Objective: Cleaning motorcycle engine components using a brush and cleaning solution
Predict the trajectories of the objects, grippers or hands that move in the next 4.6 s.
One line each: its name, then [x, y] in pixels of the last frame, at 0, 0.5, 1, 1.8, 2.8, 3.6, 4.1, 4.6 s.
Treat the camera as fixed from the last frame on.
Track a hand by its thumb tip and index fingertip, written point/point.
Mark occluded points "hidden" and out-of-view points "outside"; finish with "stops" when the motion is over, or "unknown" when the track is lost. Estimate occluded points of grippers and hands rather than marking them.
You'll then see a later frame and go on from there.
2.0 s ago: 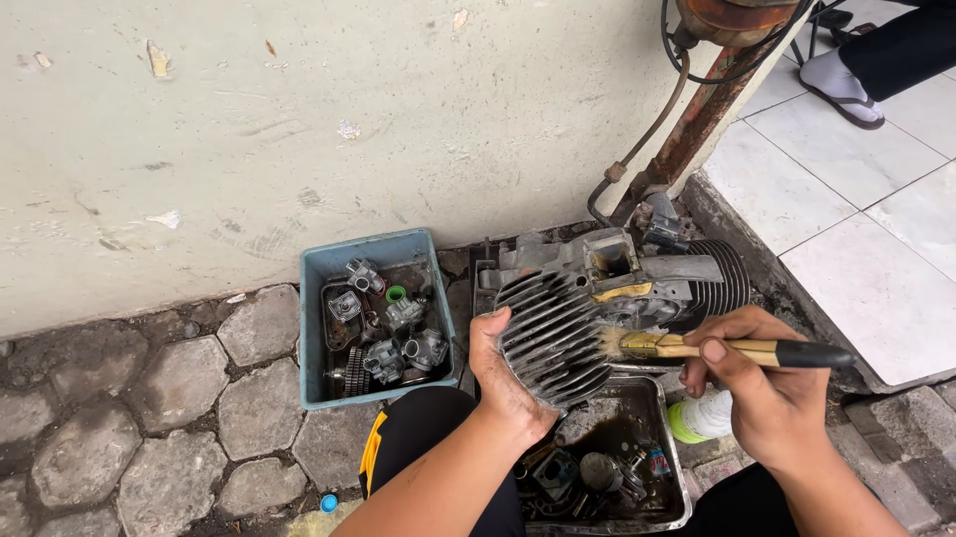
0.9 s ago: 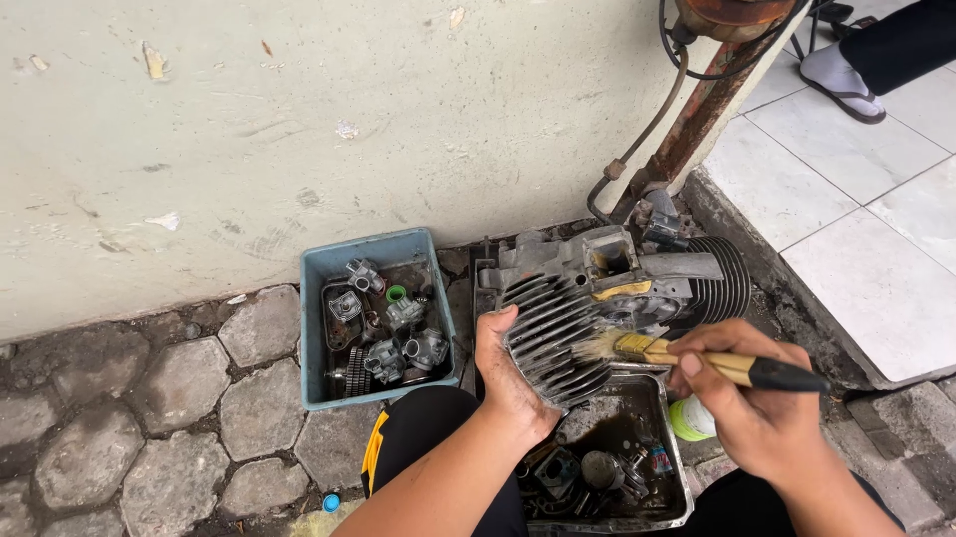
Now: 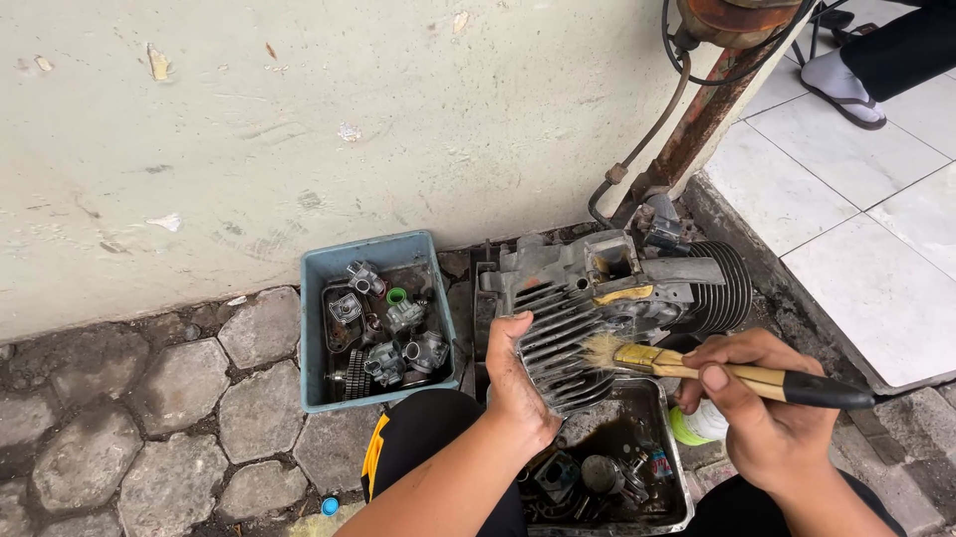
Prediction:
finned metal cylinder head: [565, 348] [570, 350] [567, 354] [570, 351] [582, 359] stops
wooden paintbrush with black handle tip: [723, 373] [713, 378] [702, 384] [697, 390] [725, 376] [705, 376] [720, 387] [714, 392]
left hand: [527, 317]/[548, 318] [533, 326]/[547, 286] [532, 328]/[545, 286] [536, 324]/[546, 283] [553, 336]/[562, 284] stops
right hand: [708, 374]/[701, 365] [690, 372]/[683, 370] [680, 383]/[676, 380] [673, 397]/[668, 394] [703, 369]/[693, 368] [675, 375]/[679, 366] [701, 394]/[691, 383] [692, 396]/[684, 386]

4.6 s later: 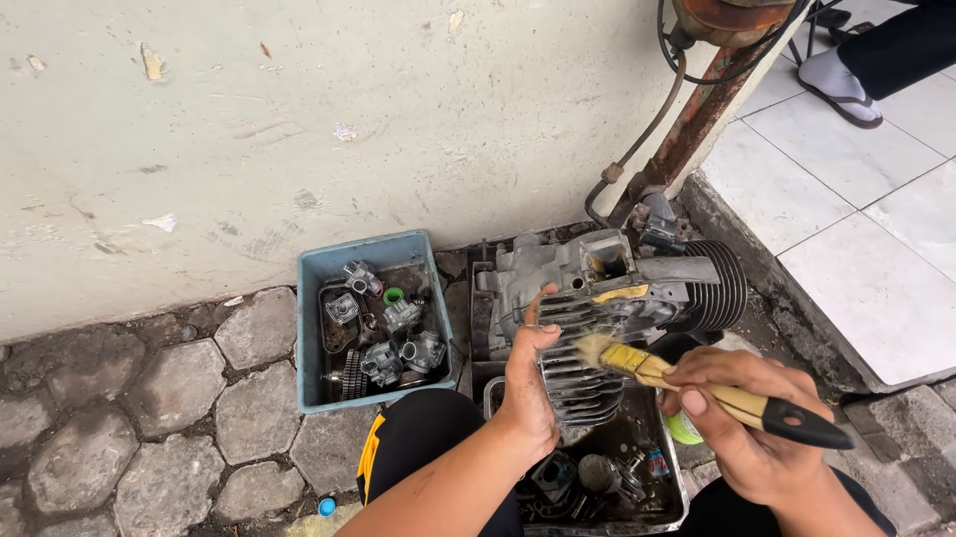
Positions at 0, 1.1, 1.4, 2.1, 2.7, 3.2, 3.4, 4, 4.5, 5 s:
wooden paintbrush with black handle tip: [707, 391] [696, 389] [692, 396] [687, 399] [683, 389] [700, 380] [700, 386] [706, 377] [706, 365] [727, 376]
right hand: [684, 396]/[677, 386] [670, 394]/[663, 389] [668, 402]/[660, 393] [665, 391]/[663, 383] [654, 393]/[655, 380] [680, 389]/[670, 376] [674, 396]/[668, 395] [676, 386]/[673, 377] [680, 363]/[679, 357] [709, 380]/[693, 361]

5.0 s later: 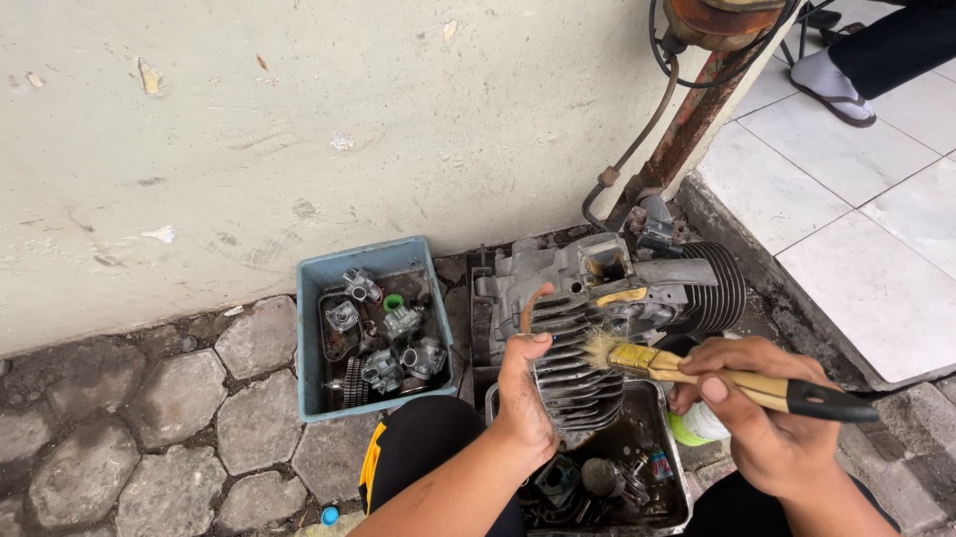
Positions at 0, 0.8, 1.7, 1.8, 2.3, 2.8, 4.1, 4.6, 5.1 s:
finned metal cylinder head: [577, 362] [583, 363] [586, 365] [586, 369] [590, 369] [598, 374] [600, 377] [599, 376] [615, 392]
wooden paintbrush with black handle tip: [724, 379] [732, 357] [742, 350] [762, 362] [778, 355] [787, 353] [773, 360] [781, 363] [724, 382]
left hand: [542, 338]/[555, 287] [539, 338]/[571, 291] [536, 342]/[575, 292] [535, 343]/[574, 293] [539, 348]/[580, 294] [545, 349]/[589, 295] [553, 352]/[597, 294] [558, 353]/[595, 293] [588, 363]/[606, 311]
right hand: [707, 383]/[691, 365] [705, 357]/[695, 345] [714, 346]/[706, 341] [739, 368]/[733, 351] [762, 361]/[747, 339] [774, 357]/[764, 341] [756, 367]/[739, 348] [764, 369]/[752, 348] [703, 379]/[699, 372]

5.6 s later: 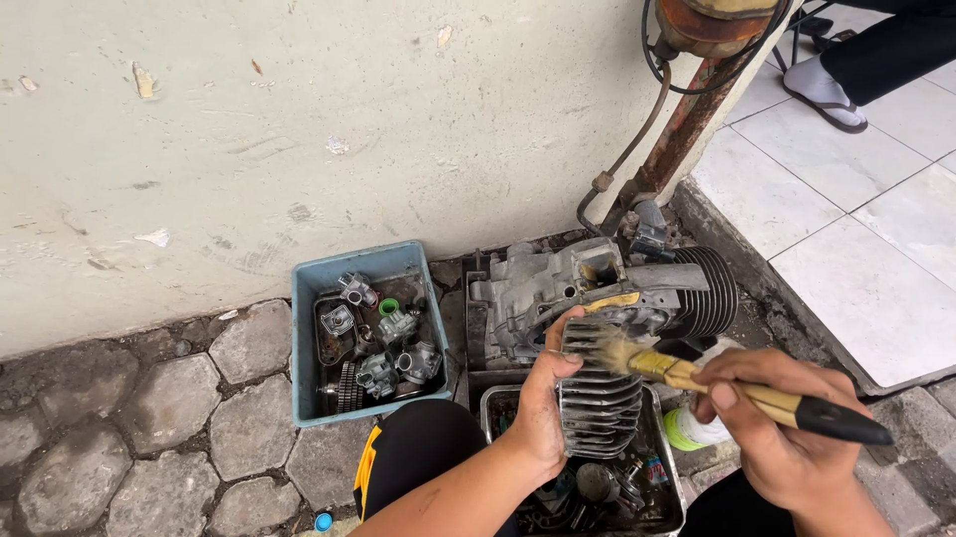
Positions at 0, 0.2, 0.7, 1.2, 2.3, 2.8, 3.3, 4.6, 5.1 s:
finned metal cylinder head: [600, 389] [598, 387] [598, 387] [600, 391] [589, 386] [590, 387] [589, 382] [538, 395] [527, 408]
wooden paintbrush with black handle tip: [732, 389] [735, 384] [708, 384] [730, 391] [711, 384] [713, 377] [715, 371] [669, 321] [583, 328]
left hand: [569, 359]/[589, 311] [565, 358]/[585, 310] [565, 359]/[581, 309] [565, 354]/[588, 310] [554, 352]/[575, 312] [556, 354]/[576, 313] [553, 350]/[573, 307] [486, 369]/[537, 313] [447, 387]/[540, 307]
right hand: [713, 390]/[706, 381] [707, 379]/[698, 377] [686, 382]/[679, 379] [713, 397]/[699, 384] [689, 383]/[680, 375] [693, 373]/[682, 369] [699, 366]/[685, 362] [653, 366]/[643, 329] [611, 346]/[591, 332]

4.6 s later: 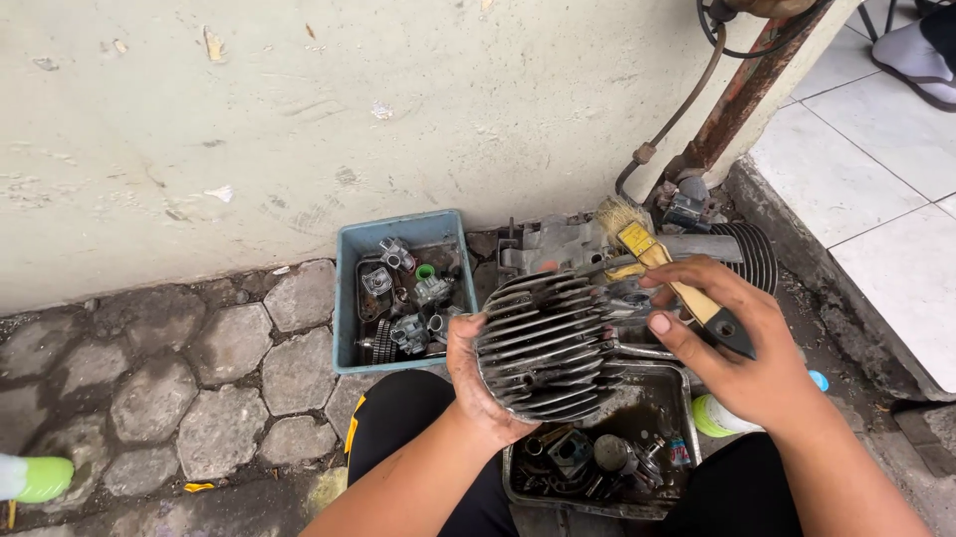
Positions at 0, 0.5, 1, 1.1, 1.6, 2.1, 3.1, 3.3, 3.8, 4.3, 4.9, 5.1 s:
finned metal cylinder head: [544, 346] [533, 352] [563, 336] [574, 339] [682, 311] [932, 245] [817, 268] [816, 265] [808, 272] stops
wooden paintbrush with black handle tip: [674, 279] [592, 286] [520, 269] [526, 274] [591, 267] [601, 270] [584, 287] stops
left hand: [495, 316]/[551, 271] [455, 325]/[551, 262] [523, 329]/[546, 265] [539, 324]/[556, 267] [570, 288]/[586, 245] [595, 275]/[610, 250] [581, 290]/[589, 265] [580, 291]/[585, 265] [591, 294]/[599, 268] stops
right hand: [653, 321]/[648, 286] [616, 303]/[601, 291] [552, 404]/[588, 285] [559, 419]/[595, 281] [715, 323]/[698, 272] outside [834, 261]/[833, 246] [829, 257]/[827, 241] [812, 264]/[830, 243] [802, 269]/[827, 247] [803, 278]/[806, 234] [799, 276]/[806, 234]

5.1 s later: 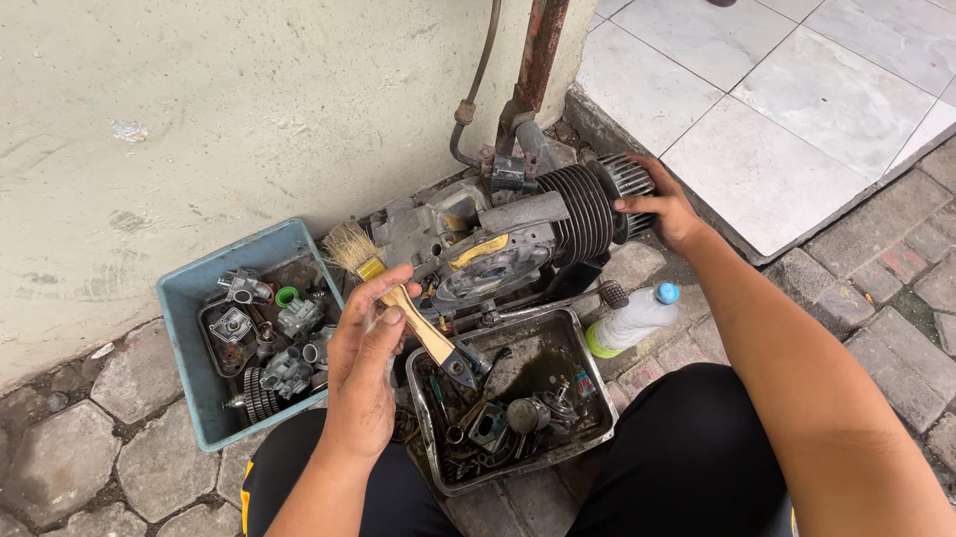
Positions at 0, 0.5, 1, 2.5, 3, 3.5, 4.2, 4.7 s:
finned metal cylinder head: [627, 195] [624, 199] [628, 196] [616, 199] [613, 198] [645, 209] hidden hidden
wooden paintbrush with black handle tip: [399, 303] [397, 306] [408, 291] [469, 170] [464, 174] [442, 181] [162, 368] [336, 372]
left hand: [395, 315]/[407, 274] [390, 317]/[403, 278] [406, 293]/[416, 261] [520, 217]/[497, 151] [518, 220]/[493, 159] [477, 211]/[479, 163] [121, 380]/[183, 333] [178, 399]/[176, 406]
right hand: [624, 206]/[623, 160] [635, 164]/[622, 167] [647, 152]/[621, 176] [636, 158]/[611, 175] [621, 159]/[611, 161] [716, 88]/[700, 78] [197, 378]/[199, 352] [336, 385]/[344, 376]

